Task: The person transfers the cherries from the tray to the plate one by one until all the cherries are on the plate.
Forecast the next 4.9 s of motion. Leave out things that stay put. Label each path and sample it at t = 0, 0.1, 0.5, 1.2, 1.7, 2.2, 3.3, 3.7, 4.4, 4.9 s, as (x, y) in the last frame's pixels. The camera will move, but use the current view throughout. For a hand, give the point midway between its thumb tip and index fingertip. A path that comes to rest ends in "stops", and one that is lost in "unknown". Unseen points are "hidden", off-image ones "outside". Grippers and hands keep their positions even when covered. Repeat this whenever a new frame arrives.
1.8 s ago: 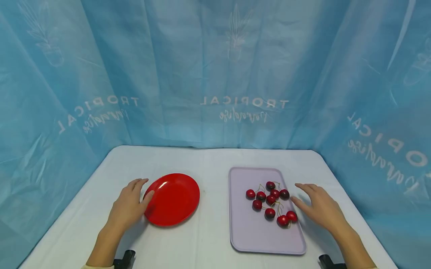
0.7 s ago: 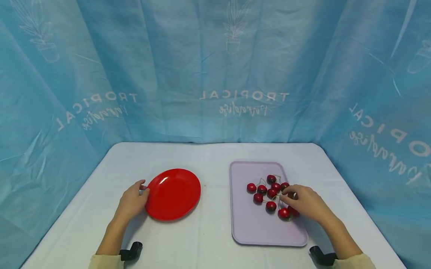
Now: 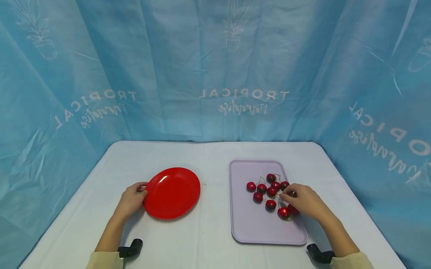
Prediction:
pair of red cherries: (277, 209) (277, 209) (277, 209) (277, 210) (276, 207) (272, 198) (260, 192) (257, 193) (247, 190) (240, 190)
right hand: (282, 197) (282, 197) (281, 198) (278, 198) (278, 193) (276, 185) (264, 180) (261, 180) (251, 179) (244, 178)

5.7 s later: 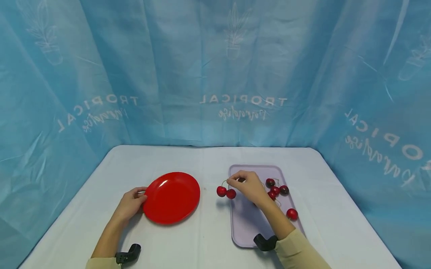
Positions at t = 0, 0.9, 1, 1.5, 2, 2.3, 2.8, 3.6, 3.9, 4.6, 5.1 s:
pair of red cherries: (226, 193) (215, 191) (214, 191) (209, 190) (202, 190) (198, 189) (194, 189) (187, 189) (183, 191) (173, 193) (171, 196)
right hand: (229, 181) (217, 180) (216, 180) (210, 179) (203, 179) (199, 178) (195, 178) (188, 178) (184, 179) (174, 182) (172, 185)

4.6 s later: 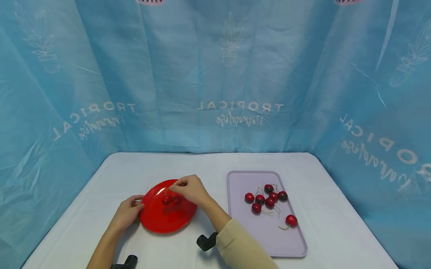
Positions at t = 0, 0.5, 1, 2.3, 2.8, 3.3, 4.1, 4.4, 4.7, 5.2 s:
right hand: (172, 189) (169, 192) (169, 194) (179, 188) (182, 188) (188, 185) (198, 183) (201, 183) (204, 183) (209, 183)

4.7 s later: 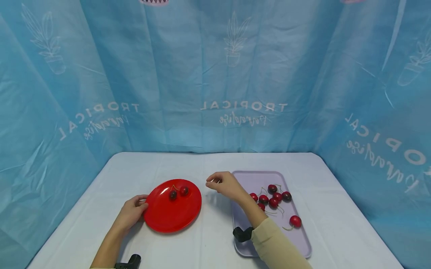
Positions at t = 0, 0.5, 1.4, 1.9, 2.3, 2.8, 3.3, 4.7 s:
right hand: (208, 183) (213, 182) (221, 183) (228, 183) (234, 182) (240, 178) (247, 178) (260, 179)

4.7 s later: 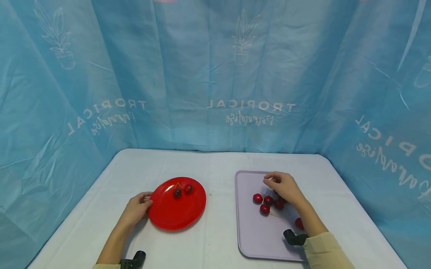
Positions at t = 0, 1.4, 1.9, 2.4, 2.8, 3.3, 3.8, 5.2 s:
pair of red cherries: (263, 200) (263, 200) (263, 199) (263, 200) (263, 200) (263, 200) (259, 200) (252, 189)
right hand: (265, 180) (269, 188) (268, 190) (268, 190) (267, 192) (267, 192) (265, 190) (256, 179)

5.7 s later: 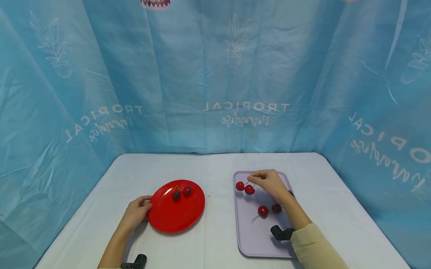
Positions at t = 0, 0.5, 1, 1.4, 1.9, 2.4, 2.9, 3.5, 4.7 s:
pair of red cherries: (244, 188) (241, 188) (239, 188) (237, 189) (233, 189) (230, 192) (227, 191) (224, 191) (217, 192)
right hand: (249, 178) (246, 178) (244, 178) (241, 179) (237, 180) (233, 182) (229, 182) (225, 182) (219, 182)

